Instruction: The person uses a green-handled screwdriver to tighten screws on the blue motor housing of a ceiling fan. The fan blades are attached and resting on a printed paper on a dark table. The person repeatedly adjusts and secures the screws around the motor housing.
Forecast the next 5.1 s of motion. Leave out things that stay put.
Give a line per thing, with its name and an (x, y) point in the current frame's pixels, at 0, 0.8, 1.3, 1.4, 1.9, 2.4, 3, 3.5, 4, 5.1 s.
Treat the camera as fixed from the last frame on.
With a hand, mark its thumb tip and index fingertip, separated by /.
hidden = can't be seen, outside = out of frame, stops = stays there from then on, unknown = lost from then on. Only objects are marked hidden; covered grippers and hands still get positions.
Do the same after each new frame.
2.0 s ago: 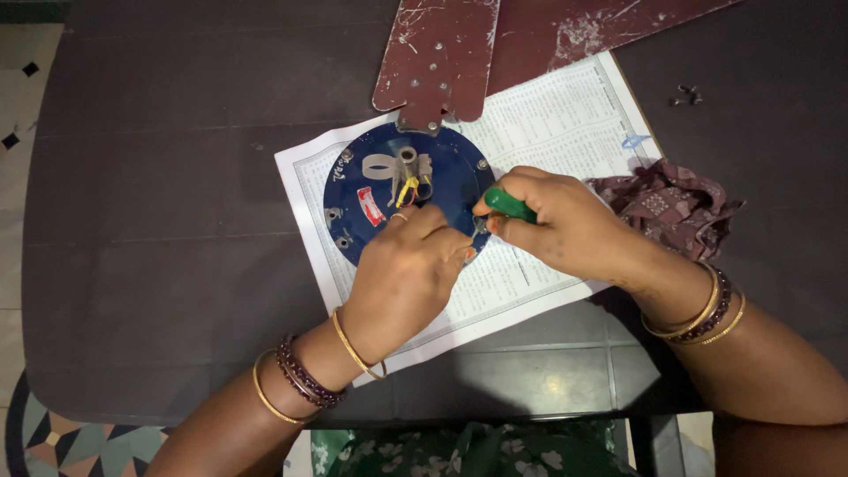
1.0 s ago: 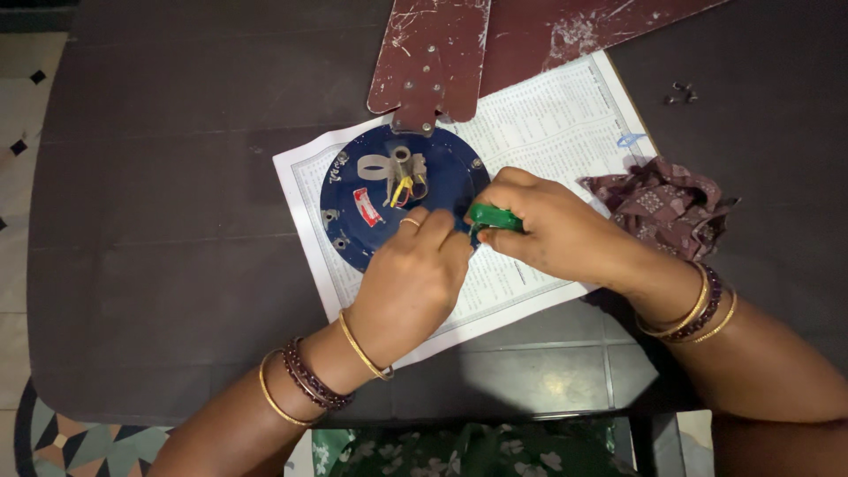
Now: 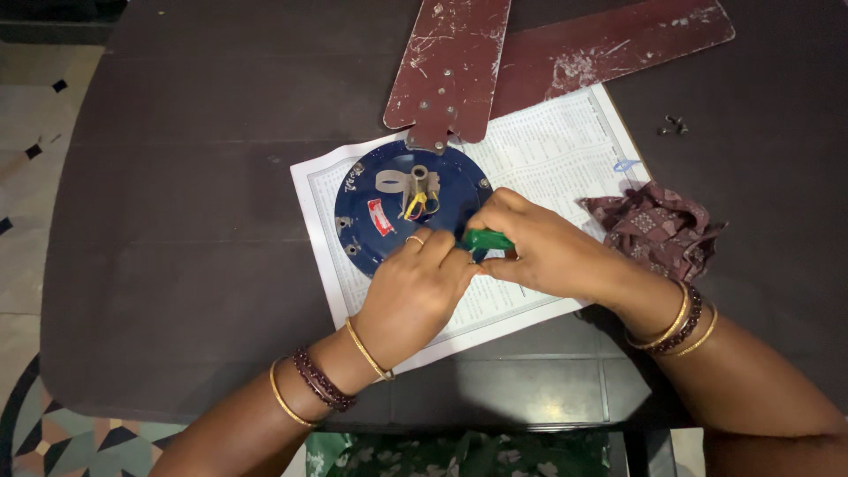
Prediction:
green-handled screwdriver: (482, 241) (488, 244) (487, 242) (488, 242) (587, 207) (546, 243) (546, 236) (542, 242) (507, 203) (515, 217)
left hand: (470, 276)/(456, 276) (468, 275)/(465, 264) (468, 276)/(463, 267) (468, 277)/(459, 271) (465, 276)/(458, 258) (464, 273)/(457, 264) (464, 272)/(457, 264) (465, 272)/(458, 264) (464, 273)/(456, 266) (474, 278)/(460, 275)
right hand: (482, 272)/(472, 238) (480, 275)/(477, 244) (478, 278)/(476, 244) (480, 278)/(478, 243) (591, 173)/(568, 185) (543, 260)/(549, 205) (550, 249)/(550, 196) (542, 256)/(544, 196) (484, 235)/(476, 151) (487, 248)/(507, 172)

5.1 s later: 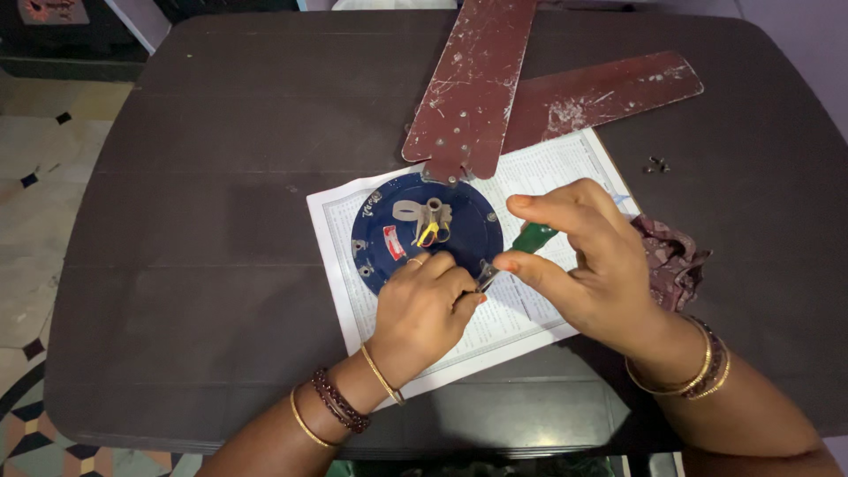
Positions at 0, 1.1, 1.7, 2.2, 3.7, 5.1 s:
green-handled screwdriver: (527, 241) (505, 266) (516, 267) (508, 279) (489, 284) (494, 419)
left hand: (481, 299)/(468, 297) (473, 288)/(470, 284) (466, 300)/(470, 292) (471, 294)/(464, 286) (466, 297)/(461, 296) (474, 292)/(472, 276)
right hand: (500, 269)/(520, 202) (496, 287)/(490, 271) (495, 280)/(492, 266) (488, 296)/(484, 282) (480, 301)/(486, 282) (542, 265)/(527, 249)

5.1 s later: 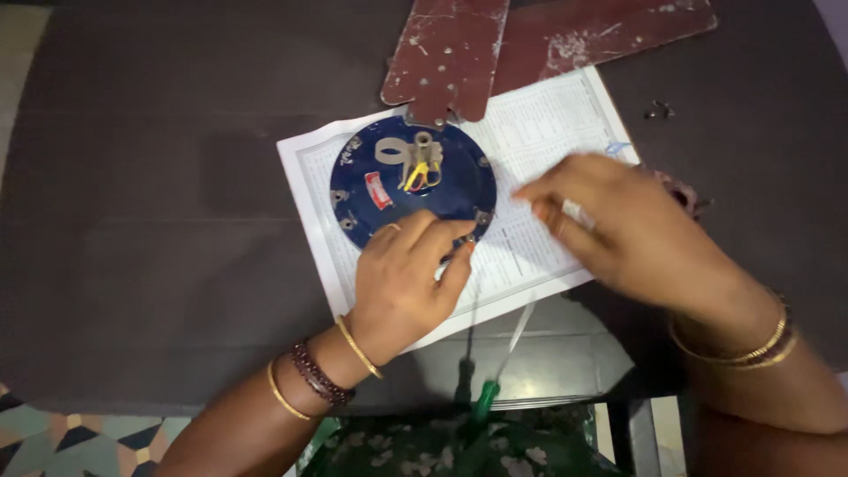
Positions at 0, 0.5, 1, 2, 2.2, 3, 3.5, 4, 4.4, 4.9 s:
green-handled screwdriver: (494, 382) hidden hidden (663, 399) (526, 256) (662, 70) (568, 101) (533, 146) (524, 152) (523, 169)
left hand: (470, 248)/(468, 231) (469, 259)/(467, 246) (481, 283)/(477, 271) (481, 280)/(489, 250) (483, 289)/(453, 179) (458, 240)/(455, 214) (468, 255)/(459, 229) (462, 241)/(457, 227) stops
right hand: (545, 217)/(528, 199) (513, 410)/(481, 403) (575, 435)/(553, 415) (706, 427)/(675, 391) (606, 306)/(589, 259) (607, 101)/outside (592, 84)/(555, 79) (552, 159)/(557, 81) (538, 169)/(543, 108) (537, 186)/(533, 132)

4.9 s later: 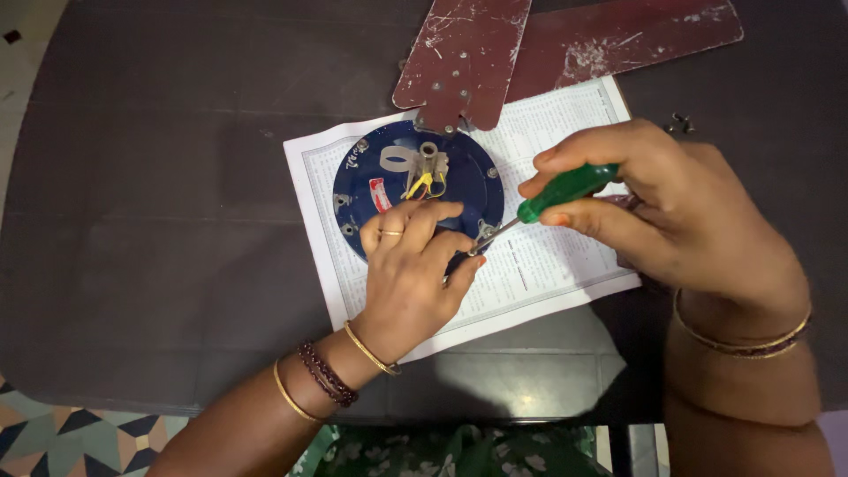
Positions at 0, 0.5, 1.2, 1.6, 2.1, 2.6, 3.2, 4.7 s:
green-handled screwdriver: (542, 203) (539, 206) (527, 199) (529, 213) (527, 200) (530, 213) (520, 201) (558, 206)
blue ceiling fan motor with attached blade: (419, 197) (418, 198) (419, 199) (419, 199) (419, 201) (421, 208) (414, 208) (428, 213)
left hand: (478, 262)/(466, 250) (477, 265)/(468, 252) (476, 266)/(466, 250) (476, 266)/(469, 250) (473, 265)/(465, 250) (471, 275)/(467, 252) (472, 276)/(473, 243) (477, 291)/(474, 211)
right hand: (554, 215)/(552, 161) (515, 231)/(550, 178) (539, 208)/(520, 138) (521, 238)/(545, 183) (563, 197)/(530, 132) (536, 226)/(548, 179) (548, 192)/(519, 139) (580, 208)/(561, 167)

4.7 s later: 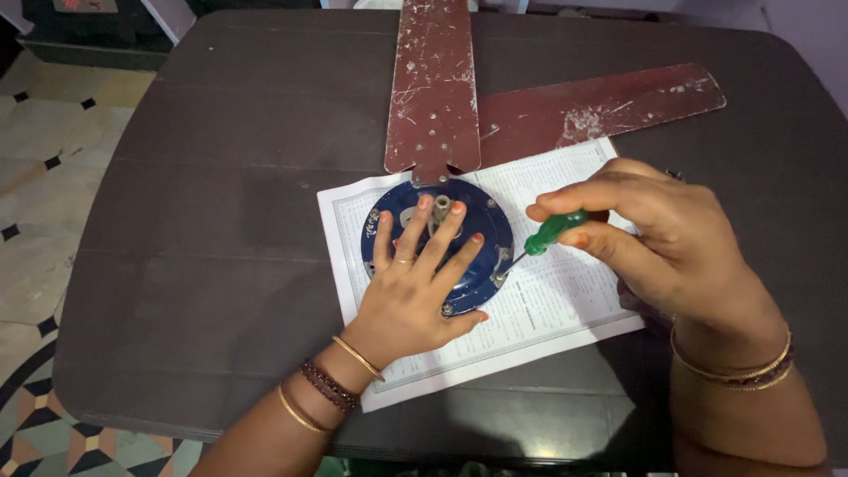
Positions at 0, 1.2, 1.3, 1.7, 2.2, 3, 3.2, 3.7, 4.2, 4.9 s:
green-handled screwdriver: (543, 236) (541, 203) (538, 211) (539, 213) (547, 218) (534, 237) (536, 230) (526, 226) (526, 226) (521, 235)
left hand: (482, 319)/(478, 244) (487, 299)/(486, 247) (487, 299)/(484, 248) (489, 299)/(492, 249) (489, 304)/(494, 256) (482, 272)/(484, 239) (490, 286)/(489, 259) (494, 283)/(489, 266) (496, 283)/(497, 250) (484, 289)/(474, 276)
right hand: (562, 237)/(545, 203) (568, 186)/(547, 150) (558, 196)/(544, 163) (532, 208)/(563, 167) (525, 216)/(562, 184) (553, 242)/(510, 192) (548, 234)/(531, 205) (499, 252)/(507, 200) (539, 232)/(528, 193) (542, 235)/(512, 190)

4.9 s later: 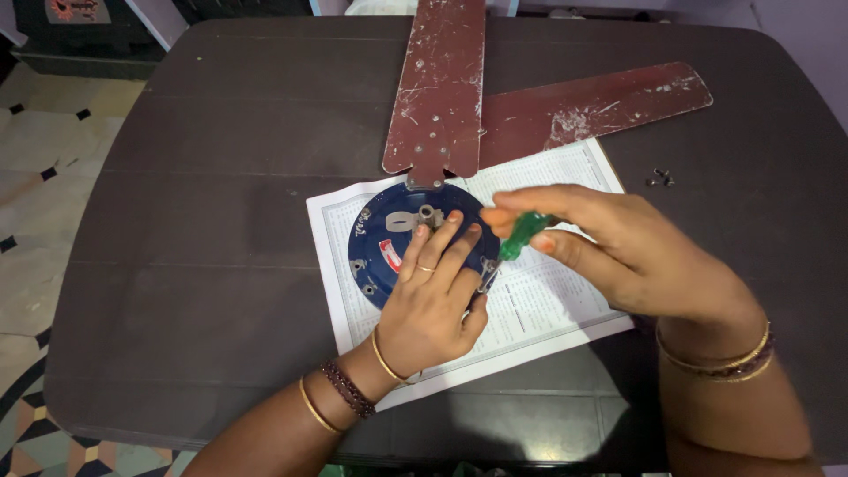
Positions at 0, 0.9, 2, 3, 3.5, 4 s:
left hand: (480, 297)/(470, 284) (489, 294)/(472, 291) (491, 293)/(475, 289) (488, 291)/(476, 286) (489, 289)/(478, 288) (492, 293)/(495, 256)
right hand: (534, 244)/(504, 200) (499, 233)/(501, 181) (499, 230)/(519, 187) (500, 239)/(538, 218) (527, 246)/(496, 206) (522, 245)/(493, 213)

